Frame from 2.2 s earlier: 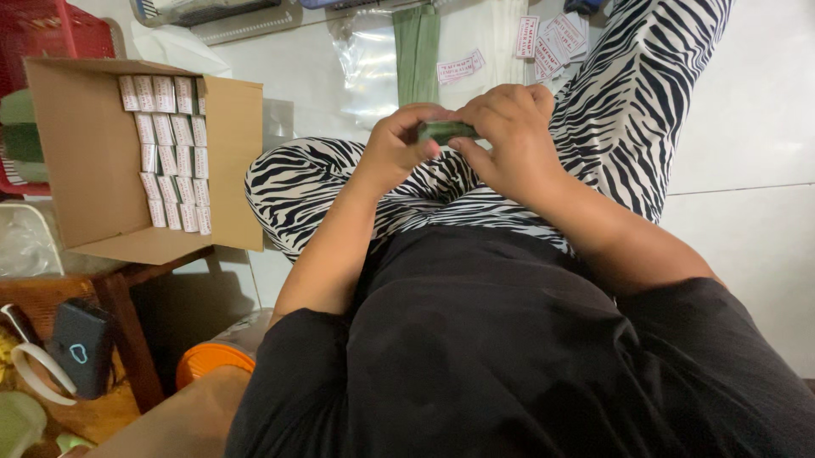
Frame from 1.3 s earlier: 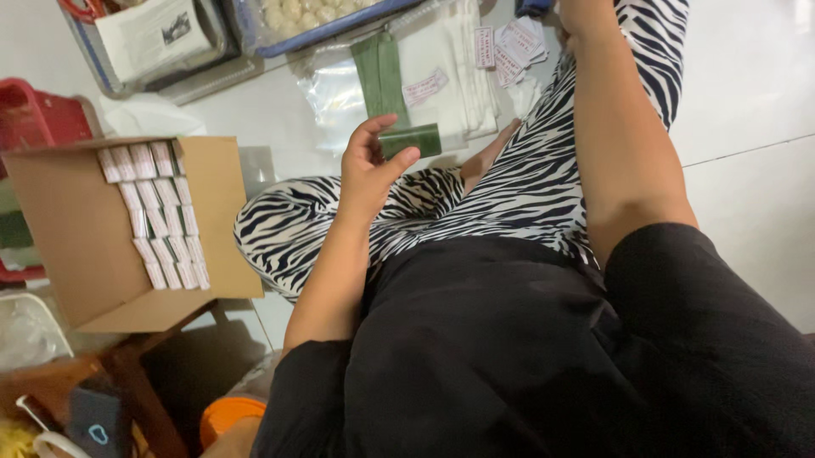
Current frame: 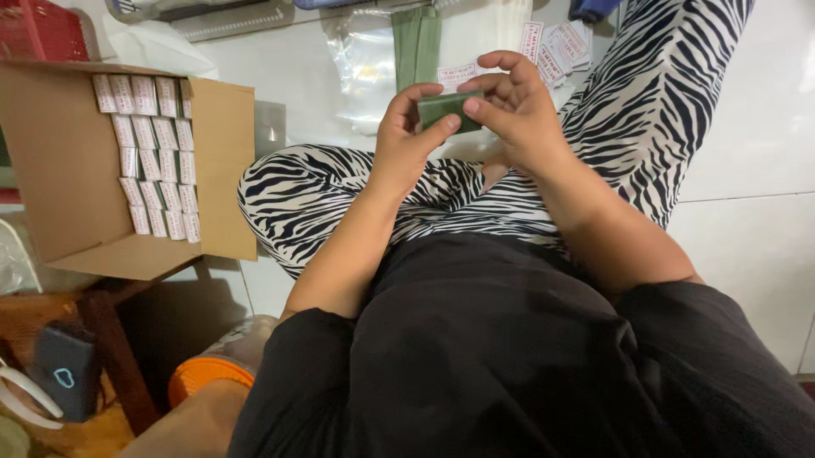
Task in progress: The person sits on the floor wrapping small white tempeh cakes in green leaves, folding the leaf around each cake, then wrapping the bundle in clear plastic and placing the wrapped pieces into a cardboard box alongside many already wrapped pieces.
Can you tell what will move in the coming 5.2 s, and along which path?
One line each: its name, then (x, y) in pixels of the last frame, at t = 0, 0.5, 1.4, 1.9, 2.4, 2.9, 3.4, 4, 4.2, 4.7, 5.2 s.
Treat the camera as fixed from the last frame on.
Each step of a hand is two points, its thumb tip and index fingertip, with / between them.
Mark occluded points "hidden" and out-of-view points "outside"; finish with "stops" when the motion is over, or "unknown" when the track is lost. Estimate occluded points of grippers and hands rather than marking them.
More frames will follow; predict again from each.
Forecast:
green leaf-wrapped packet with label: (450, 112) (448, 117) (443, 111) (443, 141) (471, 140) (462, 144) (164, 112) (168, 147) (172, 134) hidden hidden
left hand: (452, 123)/(439, 90) (454, 130)/(434, 104) (437, 134)/(436, 123) (448, 157)/(433, 123) (462, 180)/(447, 117) (458, 181)/(453, 114) (196, 128)/(153, 106) (169, 140)/(155, 136) (175, 132)/(160, 129) (385, 79)/(370, 48) (480, 100)/(491, 65)
right hand: (475, 106)/(487, 61) (499, 98)/(500, 87) (461, 123)/(482, 78) (461, 162)/(456, 118) (480, 165)/(472, 116) (475, 173)/(478, 108) (410, 137)/(399, 77) (352, 121)/(338, 78) (366, 119)/(355, 77) (467, 73)/(505, 58) (506, 49)/(513, 55)

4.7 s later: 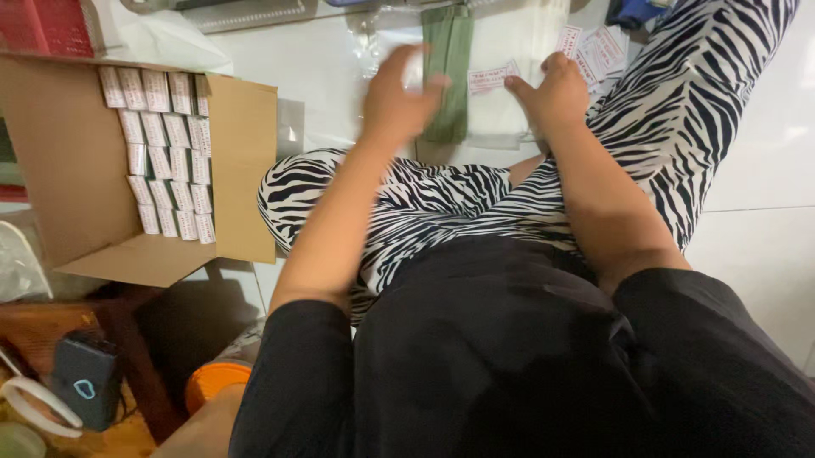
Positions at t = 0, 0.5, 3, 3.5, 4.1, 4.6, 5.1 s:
small white round cake: hidden hidden hidden hidden outside (459, 85) (472, 132)
clear plastic wrapping sheet: hidden (529, 60) hidden hidden outside (463, 69) (481, 124)
left hand: (424, 87)/(410, 53) (517, 109)/(531, 73) (507, 106)/(506, 104) (508, 108)/(507, 104) (423, 31)/(413, 16) (434, 89)/(430, 67) (446, 107)/(478, 80)
right hand: (506, 81)/(546, 66) (550, 59)/(556, 65) unknown

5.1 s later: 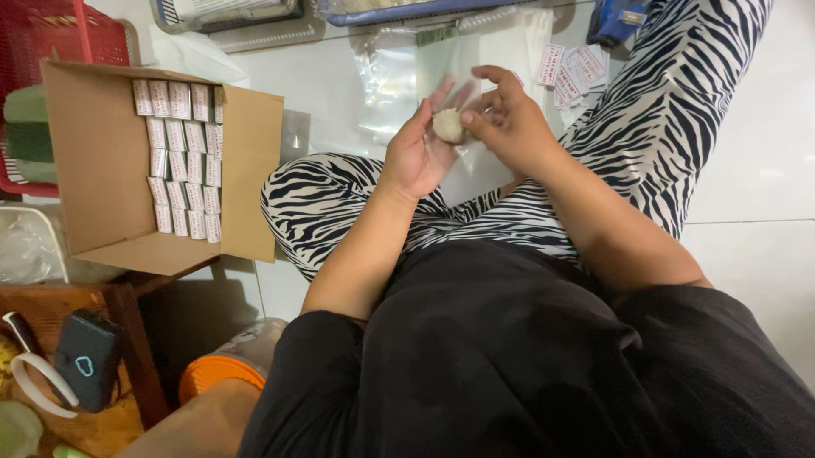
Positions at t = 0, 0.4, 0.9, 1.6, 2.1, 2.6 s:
small white round cake: (447, 125) (457, 126) (484, 135) (486, 146) (497, 144) (497, 146)
clear plastic wrapping sheet: (455, 117) (462, 117) (492, 122) (494, 139) (499, 140) (502, 146)
left hand: (422, 100)/(453, 79) (432, 101)/(460, 72) (472, 163)/(483, 104) (496, 152)/(494, 131) (484, 134)/(494, 125) (510, 163)/(509, 135)
right hand: (465, 119)/(474, 73) (502, 178)/(488, 174) (507, 121)/(513, 112) (508, 130)/(517, 124) (507, 123)/(506, 114) (509, 135)/(514, 129)

